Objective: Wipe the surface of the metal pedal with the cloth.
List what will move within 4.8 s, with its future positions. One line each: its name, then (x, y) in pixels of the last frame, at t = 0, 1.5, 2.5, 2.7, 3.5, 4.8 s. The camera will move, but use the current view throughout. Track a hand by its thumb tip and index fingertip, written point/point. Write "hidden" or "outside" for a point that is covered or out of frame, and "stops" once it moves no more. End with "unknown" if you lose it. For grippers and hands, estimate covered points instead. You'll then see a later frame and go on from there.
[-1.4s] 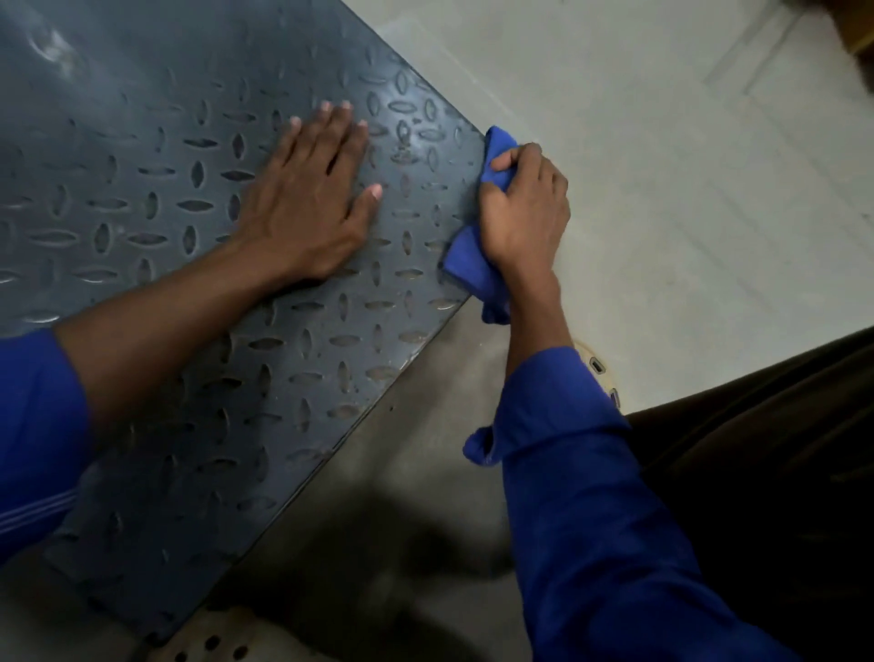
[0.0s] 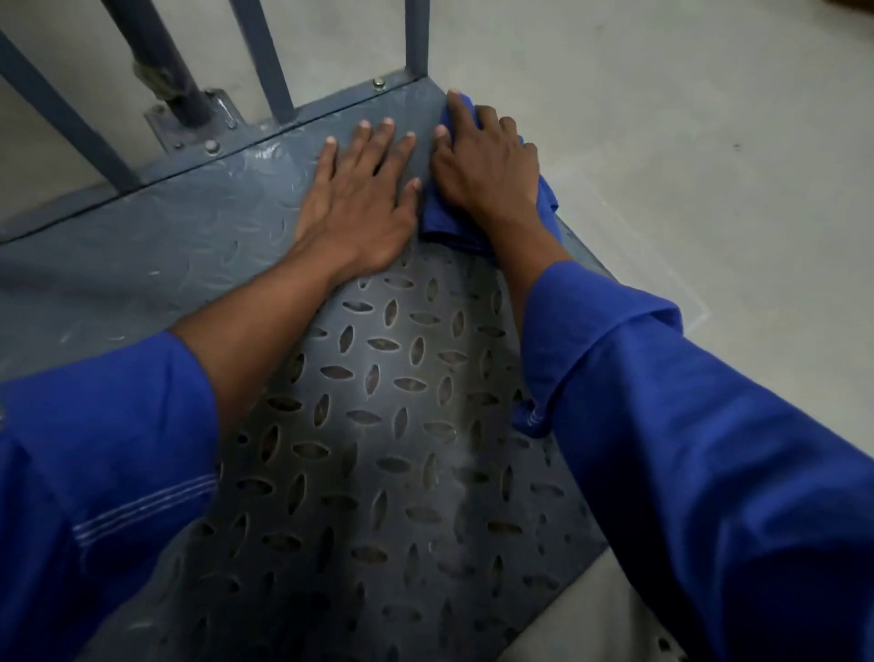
blue cloth: (485, 191) (659, 427) (693, 410) (661, 470) (662, 458) outside
left hand: (415, 171)/(405, 119) (571, 397)/(564, 314) (595, 423)/(601, 340) (586, 424)/(593, 342) (590, 435)/(599, 350) (242, 625)/(306, 537)
right hand: (446, 125)/(460, 86) (651, 381)/(689, 340) (710, 381)/(728, 342) (629, 455)/(665, 415) (684, 397)/(706, 352) outside

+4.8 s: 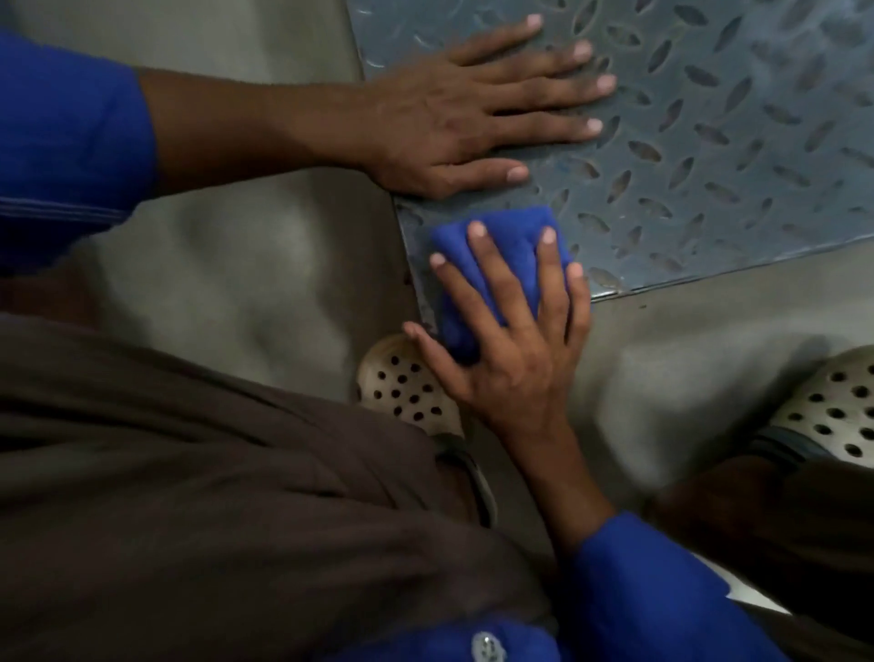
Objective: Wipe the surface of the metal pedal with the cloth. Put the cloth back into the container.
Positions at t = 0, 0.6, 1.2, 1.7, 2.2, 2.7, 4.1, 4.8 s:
blue cloth: (498, 273) (448, 303) (434, 260) (464, 94) outside outside outside outside
left hand: (529, 166)/(604, 111) (507, 157)/(580, 96) (459, 45)/outside outside outside outside outside outside
right hand: (427, 304)/(456, 243) (400, 328)/(368, 277) (399, 223)/(380, 166) outside outside (496, 22)/(597, 9) outside outside

